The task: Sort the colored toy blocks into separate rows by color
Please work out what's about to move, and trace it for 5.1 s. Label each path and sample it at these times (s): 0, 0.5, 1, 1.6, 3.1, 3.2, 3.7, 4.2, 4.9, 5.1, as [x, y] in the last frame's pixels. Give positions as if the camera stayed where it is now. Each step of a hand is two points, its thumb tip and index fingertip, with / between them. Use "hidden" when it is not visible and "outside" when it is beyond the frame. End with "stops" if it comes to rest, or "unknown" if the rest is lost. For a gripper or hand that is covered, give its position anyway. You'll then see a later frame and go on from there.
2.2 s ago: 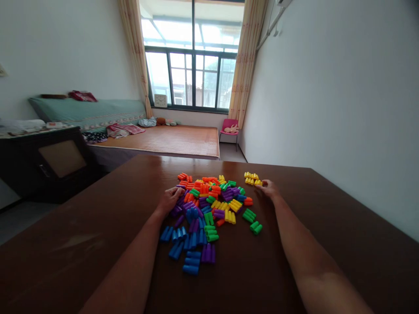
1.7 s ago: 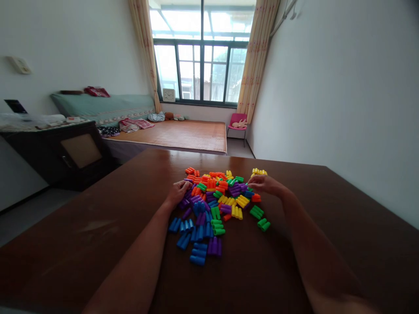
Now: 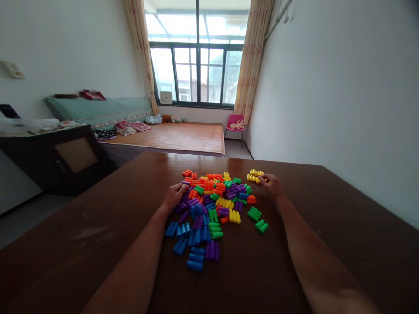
yellow toy block: [228, 204] [229, 205] [252, 169] [267, 176] hidden hidden hidden hidden hidden hidden
yellow toy block: hidden hidden hidden hidden [212, 186] [212, 186] [211, 185] [210, 184] [256, 174] [254, 177]
right hand: [259, 180]/[259, 181] [232, 212]/[224, 204] [251, 170]/[252, 169] [270, 172]/[270, 176] [222, 176]/[221, 177] [225, 175]/[224, 174] [211, 184]/[210, 184] [209, 189]/[205, 183] [255, 173]/[254, 169] [252, 178]/[251, 173]

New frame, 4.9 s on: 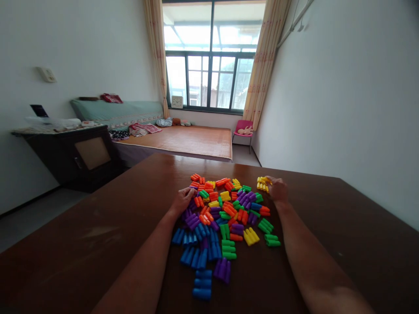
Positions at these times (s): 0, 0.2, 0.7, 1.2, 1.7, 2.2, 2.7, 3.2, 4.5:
yellow toy block: [211, 184] [211, 184] [211, 184] [211, 183] [241, 176] [276, 187] hidden hidden hidden
yellow toy block: [213, 204] [213, 204] [213, 204] [213, 204] [213, 204] [213, 204] [213, 204] [213, 200] [263, 175]
right hand: [267, 181]/[267, 177] [264, 186]/[263, 181] [260, 186]/[258, 182] [215, 190]/[204, 181] [241, 179]/[243, 176] [281, 187]/[284, 190] [220, 201]/[217, 200] [216, 205]/[216, 197] [260, 171]/[262, 174]

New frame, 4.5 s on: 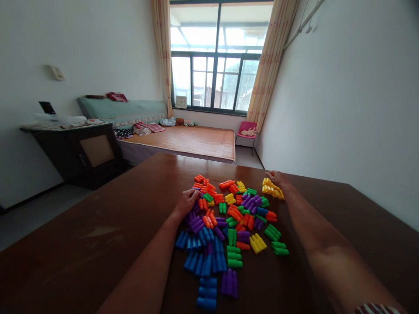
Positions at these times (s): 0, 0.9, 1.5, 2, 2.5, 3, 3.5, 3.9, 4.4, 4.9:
yellow toy block: [230, 199] [229, 192] [279, 178] [277, 183] hidden hidden hidden hidden hidden hidden
yellow toy block: [211, 203] [211, 203] [211, 203] [211, 203] [211, 203] [213, 202] [272, 183] [288, 186] hidden hidden
right hand: [265, 174]/[268, 177] [231, 189]/[231, 184] [281, 180]/[278, 176] [280, 183]/[275, 179] [243, 187]/[240, 186] [210, 206]/[214, 200] [273, 188]/[274, 184] [289, 188]/[290, 186] [290, 183]/[287, 187] [250, 178]/[249, 175]

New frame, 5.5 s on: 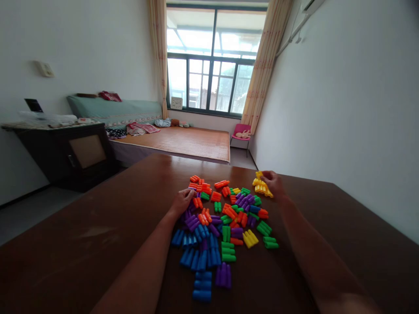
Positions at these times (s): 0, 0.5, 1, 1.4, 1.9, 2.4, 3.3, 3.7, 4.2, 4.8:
yellow toy block: [250, 239] [250, 239] [250, 239] [250, 239] [250, 239] [250, 239] [255, 219] [273, 188] hidden hidden
yellow toy block: [260, 174] [280, 190] hidden hidden hidden hidden hidden hidden hidden hidden
yellow toy block: [236, 191] [236, 191] [236, 191] [231, 184] [285, 178] [278, 187] hidden hidden hidden hidden
right hand: [260, 176]/[263, 175] [283, 189]/[285, 191] [248, 185]/[244, 183] [236, 186]/[234, 183] [286, 177]/[286, 176] [280, 184]/[279, 184] [259, 227]/[254, 214] [272, 192]/[272, 185] [249, 196]/[242, 194] [239, 205]/[237, 201]

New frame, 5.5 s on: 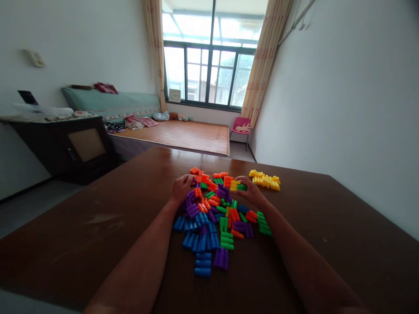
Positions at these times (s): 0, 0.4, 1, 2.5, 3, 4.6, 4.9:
yellow toy block: [234, 186] [217, 187] [242, 174] hidden hidden hidden hidden
yellow toy block: hidden hidden hidden [229, 210] [232, 182] hidden hidden
pile of mixed-color toy blocks: [215, 213] [214, 215] [216, 213] [216, 213] [216, 213] [207, 212] [203, 210]
left hand: [195, 177]/[197, 179] [213, 187]/[213, 181] [210, 183]/[209, 178] [193, 180]/[195, 181] [194, 181]/[195, 182] [191, 178]/[192, 183] [242, 260]/[247, 250]
right hand: [235, 193]/[235, 182] [226, 188]/[223, 181] [245, 175]/[244, 169] [228, 217]/[226, 207] [236, 182]/[234, 182] [224, 187]/[221, 182] [229, 182]/[225, 180]

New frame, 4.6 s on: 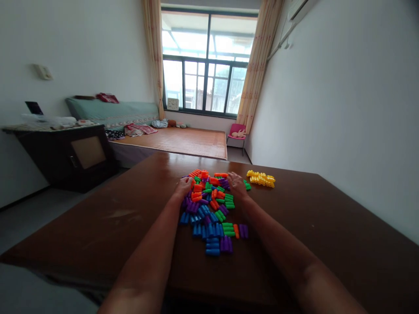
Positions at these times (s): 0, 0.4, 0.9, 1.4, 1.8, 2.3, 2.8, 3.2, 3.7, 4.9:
pile of mixed-color toy blocks: [211, 206] [208, 204] [202, 203] [203, 198] stops
left hand: [196, 176]/[197, 181] [243, 236]/[248, 230] [228, 214]/[229, 212] [181, 181]/[182, 183] [183, 182]/[183, 184] [183, 176]/[184, 173] [255, 184]/[248, 176] [260, 183]/[249, 170] [262, 179]/[251, 169] [171, 178]/[173, 180]
right hand: [225, 184]/[223, 180] [229, 180]/[226, 179] [251, 194]/[246, 193] [253, 195]/[246, 198] [252, 196]/[248, 198] [271, 192]/[272, 191] [271, 184]/[276, 180] [267, 183]/[271, 175] [266, 180]/[269, 174] [260, 189]/[259, 188]

